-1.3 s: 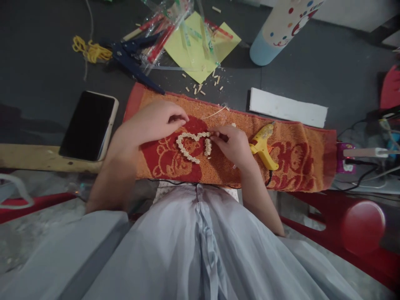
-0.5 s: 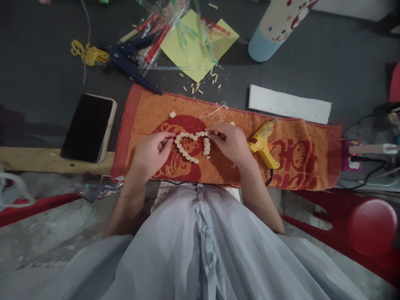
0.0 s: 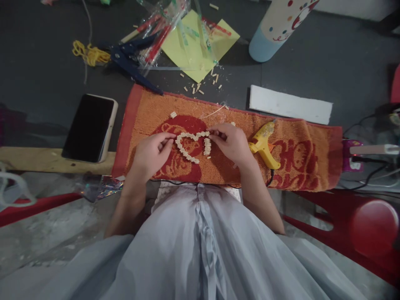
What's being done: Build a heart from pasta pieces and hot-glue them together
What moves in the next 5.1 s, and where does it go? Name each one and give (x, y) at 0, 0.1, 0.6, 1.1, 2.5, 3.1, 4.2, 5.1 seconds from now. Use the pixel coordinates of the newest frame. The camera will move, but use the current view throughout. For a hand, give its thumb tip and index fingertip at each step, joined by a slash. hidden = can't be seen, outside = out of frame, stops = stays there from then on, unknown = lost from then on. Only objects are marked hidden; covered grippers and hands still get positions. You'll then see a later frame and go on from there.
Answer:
right hand: (211, 136)/(206, 133) (211, 136)/(206, 133) (211, 136)/(206, 133) (211, 136)/(206, 133) (211, 136)/(206, 133) (211, 136)/(207, 134) (212, 143)/(213, 139) (209, 142)/(214, 145)

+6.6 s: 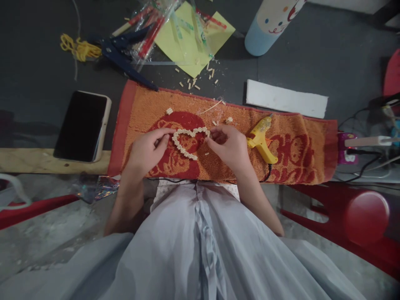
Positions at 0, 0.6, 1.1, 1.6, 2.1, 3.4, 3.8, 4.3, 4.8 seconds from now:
right hand: (208, 139)/(209, 136) (210, 138)/(209, 135) (207, 138)/(209, 133) (210, 142)/(207, 132) (207, 148)/(206, 131) stops

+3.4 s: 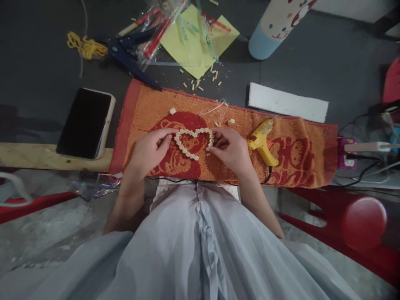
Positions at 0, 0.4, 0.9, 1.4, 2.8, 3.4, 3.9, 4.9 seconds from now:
left hand: (171, 136)/(177, 133) (171, 136)/(177, 133) (171, 137)/(177, 133) (170, 136)/(176, 132) (189, 108)/(195, 118) (179, 102)/(177, 114) (181, 104)/(174, 112) (183, 102)/(176, 111)

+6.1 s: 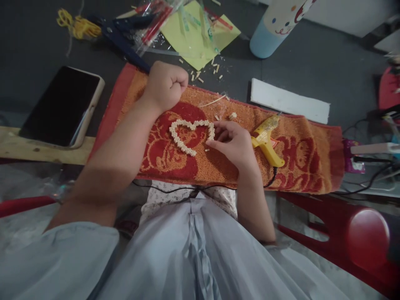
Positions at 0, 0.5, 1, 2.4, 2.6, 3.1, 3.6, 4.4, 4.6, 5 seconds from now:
left hand: (185, 88)/(178, 96) (182, 90)/(187, 102) (181, 89)/(190, 102) (189, 107)/(206, 118) (194, 112)/(207, 121) (169, 111)/(187, 118) (163, 114)/(181, 120) (160, 115)/(178, 122) (161, 115)/(178, 122) (157, 117)/(173, 124)

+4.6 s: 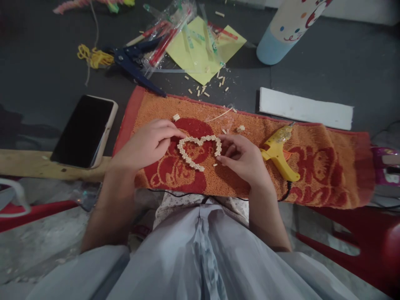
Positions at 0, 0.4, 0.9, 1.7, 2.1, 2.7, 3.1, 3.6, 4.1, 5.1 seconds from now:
left hand: (170, 135)/(186, 139) (166, 137)/(182, 140) (178, 145)/(180, 142) (181, 149)/(181, 143) (181, 149)/(181, 143) (182, 153)/(180, 142) (183, 155)/(181, 142) (183, 155)/(181, 142) (185, 146)/(182, 139) (211, 138)/(209, 137)

